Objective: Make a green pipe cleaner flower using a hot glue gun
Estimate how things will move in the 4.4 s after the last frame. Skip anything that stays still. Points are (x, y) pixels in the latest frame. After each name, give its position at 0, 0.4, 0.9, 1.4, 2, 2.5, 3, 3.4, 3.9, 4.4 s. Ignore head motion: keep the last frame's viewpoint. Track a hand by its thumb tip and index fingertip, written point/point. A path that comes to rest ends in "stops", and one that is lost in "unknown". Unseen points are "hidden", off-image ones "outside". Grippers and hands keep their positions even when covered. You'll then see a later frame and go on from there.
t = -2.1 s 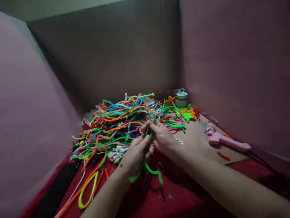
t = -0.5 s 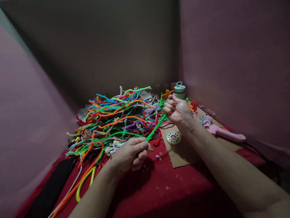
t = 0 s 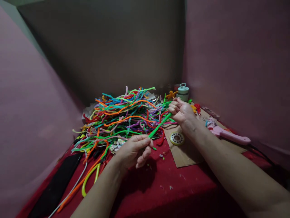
bunch of green pipe cleaners: (154, 131) (155, 135) (150, 125) (151, 124) (153, 124) (154, 126) (153, 145) (152, 145) (151, 143) (145, 141)
left hand: (151, 139)/(152, 146) (151, 147)/(152, 155) (143, 135)/(144, 144) (142, 136)/(143, 144) (142, 134)/(143, 140) (143, 137)/(142, 146) (155, 139)/(156, 137) (157, 140)/(158, 146) (153, 143)/(154, 147) (147, 139)/(149, 142)
right hand: (178, 97)/(179, 100) (179, 96)/(181, 99) (177, 96)/(179, 100) (176, 91)/(176, 95) (181, 93)/(182, 98) (181, 91)/(179, 90) (162, 103)/(160, 107) (160, 103)/(157, 109) (162, 104)/(156, 105) (156, 111)/(146, 109)

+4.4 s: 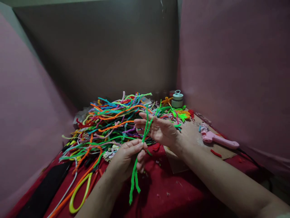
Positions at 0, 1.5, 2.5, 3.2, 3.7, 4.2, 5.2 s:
bunch of green pipe cleaners: (142, 147) (135, 135) (140, 135) (140, 134) (136, 131) (140, 136) (139, 138)
left hand: (145, 144)/(147, 148) (136, 137)/(135, 139) (139, 140)/(140, 138) (139, 142)/(140, 137) (133, 136)/(131, 135) (140, 138)/(136, 138) (140, 141)/(139, 136)
right hand: (154, 117)/(144, 114) (140, 135)/(139, 129) (139, 135)/(141, 136) (139, 135)/(142, 135) (140, 136)/(140, 132) (139, 134)/(141, 130) (138, 139)/(138, 139)

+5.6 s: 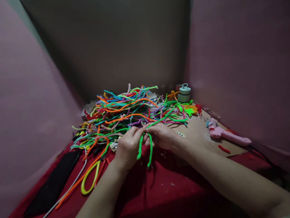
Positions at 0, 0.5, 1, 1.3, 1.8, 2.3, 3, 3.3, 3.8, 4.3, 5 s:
bunch of green pipe cleaners: (146, 130) (147, 133) (145, 132) (143, 133) (140, 133) (139, 133) (141, 129) (145, 127) (140, 138) (141, 139) (138, 134)
left hand: (144, 136)/(147, 129) (144, 137)/(145, 132) (141, 134)/(144, 130) (145, 130)/(145, 131) (141, 129)/(138, 132) (141, 128)/(137, 132) (142, 131)/(140, 130) (142, 134)/(142, 127) (132, 125)/(135, 126) (137, 127)/(140, 122) (124, 122)/(127, 122)
right hand: (145, 133)/(141, 130) (147, 140)/(145, 136) (148, 142)/(144, 134) (149, 143)/(147, 140) (144, 137)/(144, 136) (142, 140)/(140, 142) (141, 128)/(140, 133) (145, 123)/(149, 129) (144, 143)/(149, 145) (144, 148)/(146, 151) (142, 139)/(145, 141)

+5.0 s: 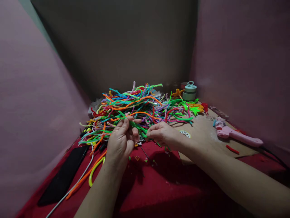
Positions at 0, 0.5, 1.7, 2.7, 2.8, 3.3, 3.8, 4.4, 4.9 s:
bunch of green pipe cleaners: (143, 131) (145, 129) (143, 128) (129, 128) (128, 127) (128, 126) (127, 127) (131, 129) (143, 133)
left hand: (129, 119)/(132, 119) (126, 120)/(128, 121) (144, 127)/(144, 128) (128, 121)/(125, 128) (128, 120)/(125, 126) (127, 120)/(124, 125) (127, 120)/(123, 125) (131, 123)/(129, 127) (146, 130)/(145, 133)
right hand: (147, 136)/(150, 138) (146, 129)/(148, 134) (146, 132)/(150, 135) (141, 144)/(140, 149) (142, 140)/(140, 149) (145, 144)/(143, 149) (144, 153)/(151, 153) (147, 159)/(153, 161) (142, 137)/(145, 138)

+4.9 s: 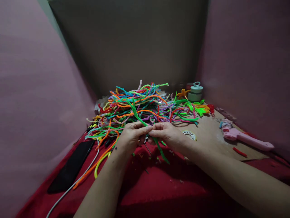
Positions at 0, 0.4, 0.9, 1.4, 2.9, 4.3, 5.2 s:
left hand: (152, 127)/(150, 130) (148, 122)/(146, 123) (148, 121)/(146, 125) (149, 128)/(155, 126) (150, 135)/(153, 135) (149, 128)/(150, 124) (147, 129)/(143, 136)
right hand: (148, 134)/(151, 135) (149, 133)/(150, 134) (152, 127)/(153, 128) (152, 131)/(154, 131) (157, 135)/(160, 134) (155, 127)/(157, 129) (151, 133)/(150, 135)

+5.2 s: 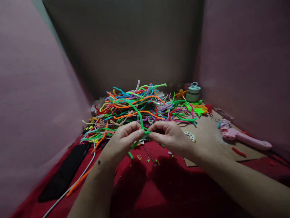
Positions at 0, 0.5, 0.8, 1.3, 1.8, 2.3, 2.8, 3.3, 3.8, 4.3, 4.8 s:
bunch of green pipe cleaners: (145, 131) (149, 130) (148, 130) (150, 137) (152, 142) (155, 143) (153, 143) (153, 141) (153, 142) (152, 139) (147, 135)
left hand: (145, 131)/(140, 138) (147, 131)/(148, 135) (147, 132)/(144, 137) (147, 134)/(144, 141) (147, 130)/(146, 135) (148, 129)/(147, 133) (146, 128)/(146, 133) (142, 126)/(142, 130) (144, 126)/(144, 133) (151, 127)/(145, 137) (144, 125)/(138, 135)
right hand: (150, 134)/(148, 137) (150, 134)/(152, 137) (149, 136)/(150, 141) (152, 133)/(152, 138) (149, 137)/(149, 141) (149, 136)/(151, 141) (147, 135)/(148, 140) (147, 143)/(148, 146) (146, 144)/(147, 147) (148, 141)/(148, 144) (146, 144)/(146, 148)

